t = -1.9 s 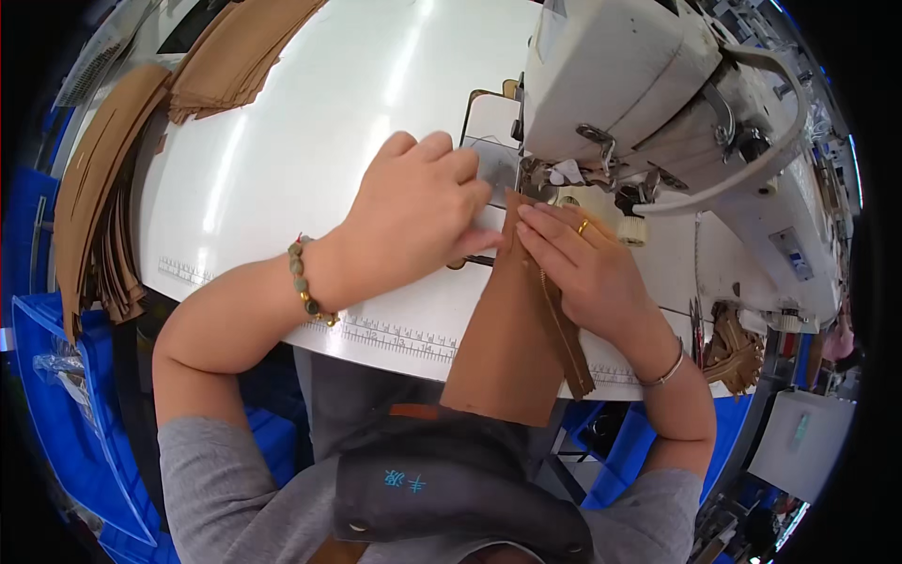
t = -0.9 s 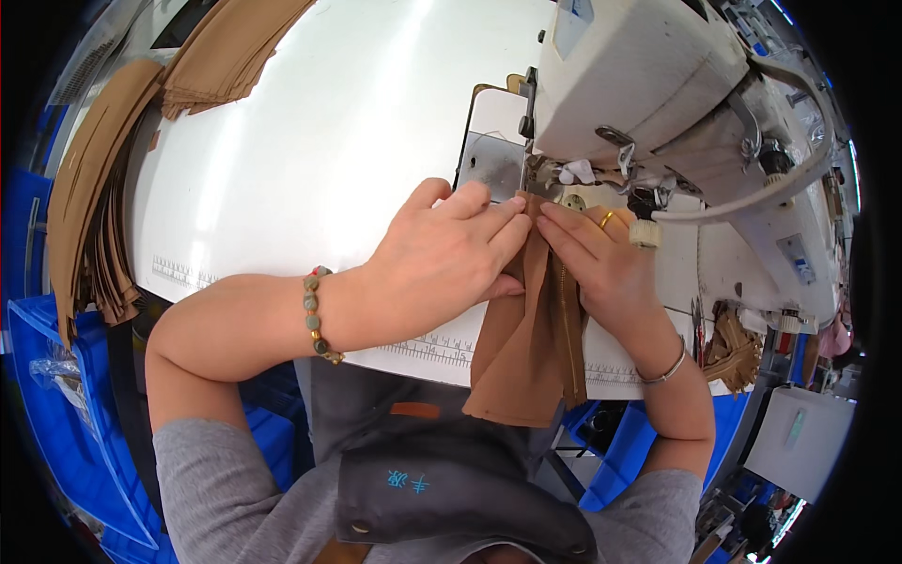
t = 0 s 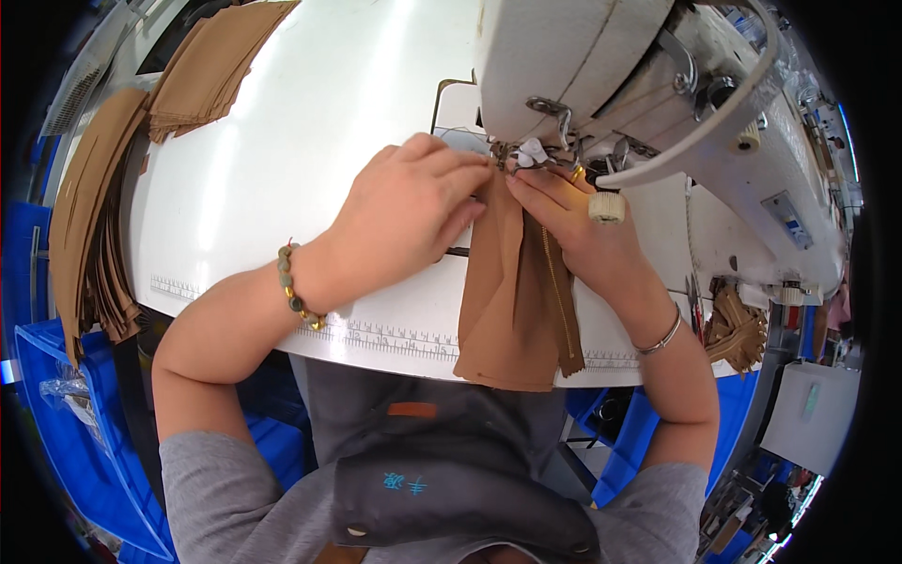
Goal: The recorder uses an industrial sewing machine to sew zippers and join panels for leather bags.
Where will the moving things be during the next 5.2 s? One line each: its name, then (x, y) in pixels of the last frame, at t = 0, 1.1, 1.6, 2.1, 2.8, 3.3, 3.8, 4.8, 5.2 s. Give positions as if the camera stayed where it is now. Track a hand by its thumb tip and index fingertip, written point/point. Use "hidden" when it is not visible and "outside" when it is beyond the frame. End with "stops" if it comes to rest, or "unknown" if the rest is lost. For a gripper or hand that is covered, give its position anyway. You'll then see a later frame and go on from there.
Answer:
small brown fabric pocket lining: (509, 289) (461, 393) (461, 393) (461, 393) (547, 298) (548, 318) (540, 280) (556, 312) (541, 305)
brown zipper with gold teeth: (555, 282) (466, 310) (461, 270) (525, 377) (622, 465) (527, 355) (522, 375) (500, 294) (494, 290)
left hand: (477, 220)/(489, 171) (470, 143)/(460, 134) (468, 160)/(466, 147) (447, 134)/(448, 132) (449, 319)/(492, 276) (452, 390)/(466, 370) (450, 393)/(464, 376) (463, 285)/(477, 224) (457, 285)/(484, 215)
right hand: (557, 211)/(515, 184) (444, 257)/(598, 121) (469, 191)/(603, 88) (534, 308)/(545, 253) (656, 406)/(683, 435) (548, 301)/(546, 262) (520, 345)/(496, 304) (523, 260)/(508, 234) (518, 260)/(505, 234)

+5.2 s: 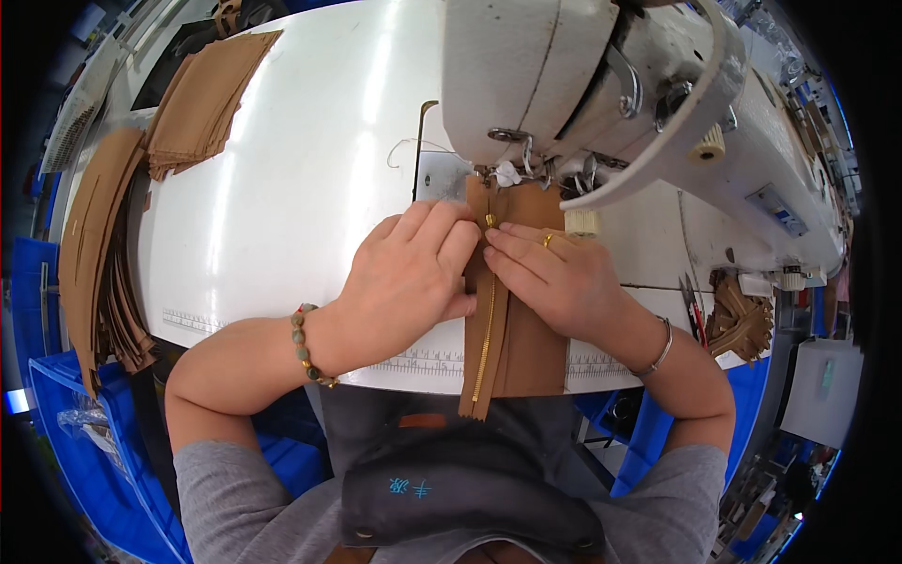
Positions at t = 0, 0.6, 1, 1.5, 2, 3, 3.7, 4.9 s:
small brown fabric pocket lining: (526, 321) (522, 317) (524, 319) (522, 313) (524, 316) (528, 319) (537, 300) (532, 334)
brown zipper with gold teeth: (490, 305) (485, 304) (484, 303) (483, 294) (487, 299) (490, 292) (488, 278) (487, 285)
left hand: (455, 302)/(475, 233) (454, 293)/(478, 223) (451, 291)/(476, 221) (451, 283)/(475, 212) (457, 299)/(473, 220) (464, 284)/(491, 214) (459, 356)/(489, 313) (461, 389)/(490, 321)
right hand: (512, 273)/(497, 249) (510, 263)/(501, 237) (504, 276)/(495, 240) (502, 279)/(490, 228) (505, 292)/(492, 233) (506, 281)/(501, 226) (497, 403)/(490, 389) (489, 288)/(493, 235)

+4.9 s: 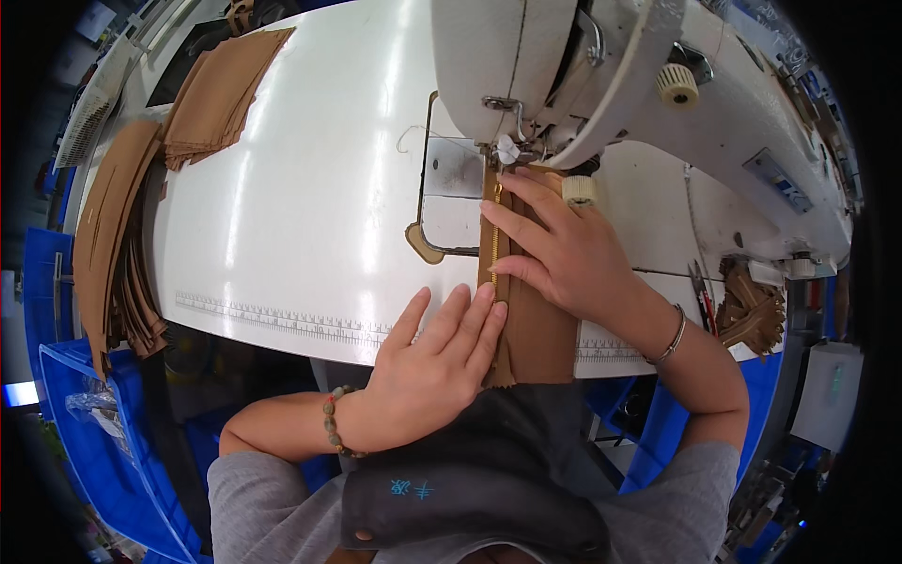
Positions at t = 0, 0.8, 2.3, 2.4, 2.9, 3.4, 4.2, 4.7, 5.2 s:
small brown fabric pocket lining: (533, 303) (528, 276) hidden hidden hidden hidden hidden (578, 339) (574, 345)
brown zipper with gold teeth: (495, 268) (504, 274) hidden (492, 346) (491, 344) (490, 347) (497, 272) (497, 278) (498, 270)
large brown panel with zipper slot: (107, 219) (107, 219) (457, 364) (455, 350) (454, 351) (456, 336) (452, 284) stops
left hand: (468, 374)/(498, 303) (189, 250)/(179, 225) (505, 349)/(550, 297) (496, 306)/(520, 234) (470, 263)/(486, 201) (468, 238)/(486, 181) (462, 167)/(464, 124) (472, 240)/(484, 187) (473, 233)/(486, 185)
right hand: (496, 272)/(500, 218) (500, 305)/(502, 209) (512, 284)/(503, 220) (509, 282)/(507, 216) (498, 294)/(500, 216) (499, 294)/(502, 220) (500, 292)/(493, 210) (504, 300)/(501, 213) (513, 281)/(498, 217)

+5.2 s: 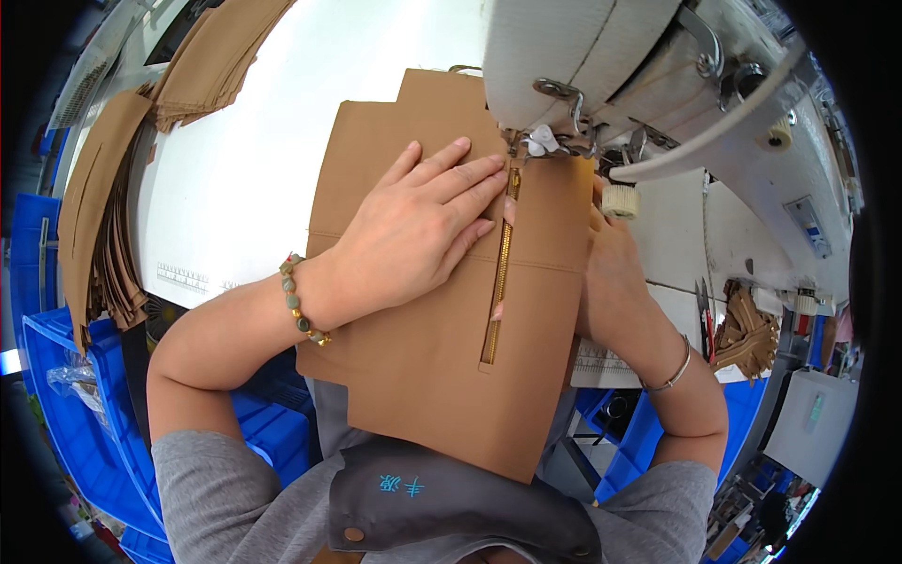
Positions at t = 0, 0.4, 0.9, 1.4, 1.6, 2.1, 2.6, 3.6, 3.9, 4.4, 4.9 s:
small brown fabric pocket lining: (575, 352) (576, 352) (572, 354) (572, 345) (582, 302) (570, 347) (568, 348) (574, 351) (573, 350) (579, 329) (584, 298)
left hand: (481, 223)/(500, 173) (474, 223)/(504, 179) (455, 217)/(503, 177) (473, 212)/(504, 185) (486, 222)/(501, 188) (493, 236)/(505, 184) (492, 240)/(505, 185) (496, 234)/(508, 179) (495, 231)/(505, 178) (497, 241)/(505, 177) (499, 244)/(504, 177)
right hand: (518, 278)/(510, 208) (517, 279)/(514, 210) (513, 280)/(511, 211) (545, 264)/(525, 222) (591, 216)/(587, 189) (510, 264)/(523, 195) (509, 267)/(518, 199) (515, 261)/(520, 193) (511, 260)/(518, 192) (550, 230)/(558, 179) (634, 153)/(632, 147)

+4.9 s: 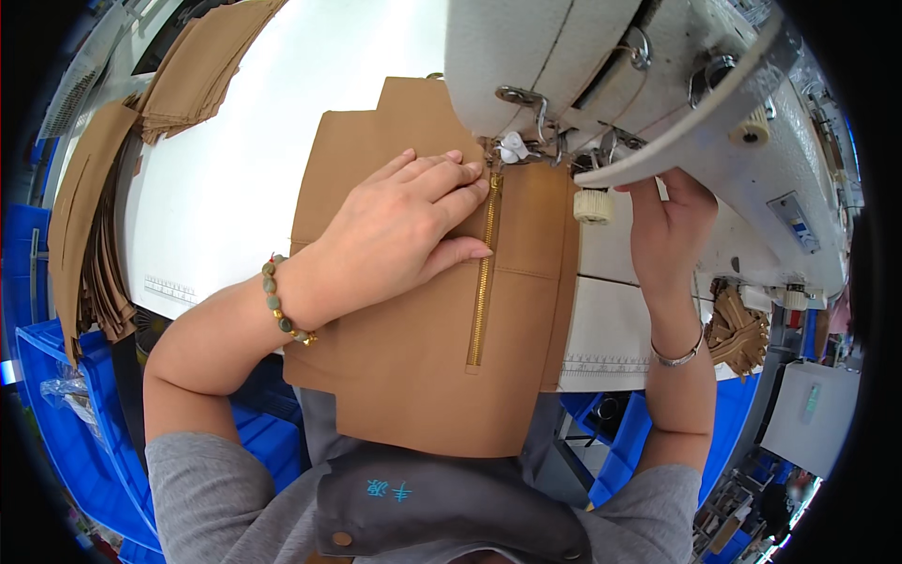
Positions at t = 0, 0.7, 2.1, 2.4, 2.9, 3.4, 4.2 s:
small brown fabric pocket lining: (565, 303) (568, 296) (554, 354) (554, 356) (559, 347) (556, 341) (559, 334)
brown zipper with gold teeth: (485, 271) (487, 266) (484, 268) (482, 268) (486, 254) (486, 245) (489, 232)
large brown panel with zipper slot: (430, 271) (429, 267) (430, 269) (431, 271) (431, 259) (432, 252) (431, 247)
left hand: (478, 251)/(482, 184) (477, 248)/(479, 186) (474, 255)/(484, 185) (470, 260)/(481, 191) (473, 268)/(483, 185) (471, 258)/(481, 178) (462, 289)/(471, 185)
right hand: (612, 155)/(610, 149) (618, 154)/(614, 149) (496, 253)/(508, 185) (491, 261)/(497, 199) (493, 251)/(501, 188) (493, 245)/(498, 181) (516, 236)/(522, 186)

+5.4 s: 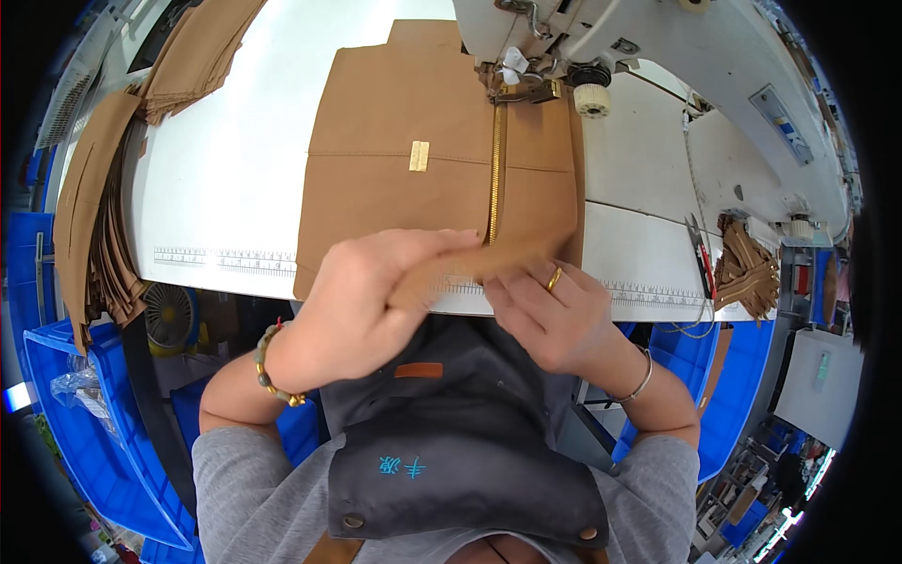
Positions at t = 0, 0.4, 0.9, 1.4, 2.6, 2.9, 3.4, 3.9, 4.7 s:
small brown fabric pocket lining: (579, 190) (578, 193) (577, 195) (577, 199) (572, 285) (575, 285) hidden hidden hidden
brown zipper with gold teeth: (498, 162) (497, 169) (496, 171) (497, 171) (495, 175) (496, 176) (497, 147) (497, 137) (495, 131)
large brown panel with zipper slot: (441, 176) (441, 185) (440, 186) (441, 185) (442, 180) (443, 182) (445, 156) (449, 132) (448, 113)
left hand: (446, 285)/(461, 238) (448, 327)/(479, 274) (451, 326)/(479, 276) (482, 365)/(476, 281) (475, 295)/(481, 170) (474, 295)/(487, 173) (471, 260)/(485, 144) (473, 223)/(483, 126) (468, 249)/(477, 167)
right hand: (506, 303)/(499, 280) (488, 340)/(492, 298) (491, 338)/(490, 303) (545, 299)/(546, 271) (496, 257)/(500, 173) (497, 262)/(503, 176) (499, 238)/(509, 157) (507, 225)/(511, 156) (512, 228)/(511, 178)

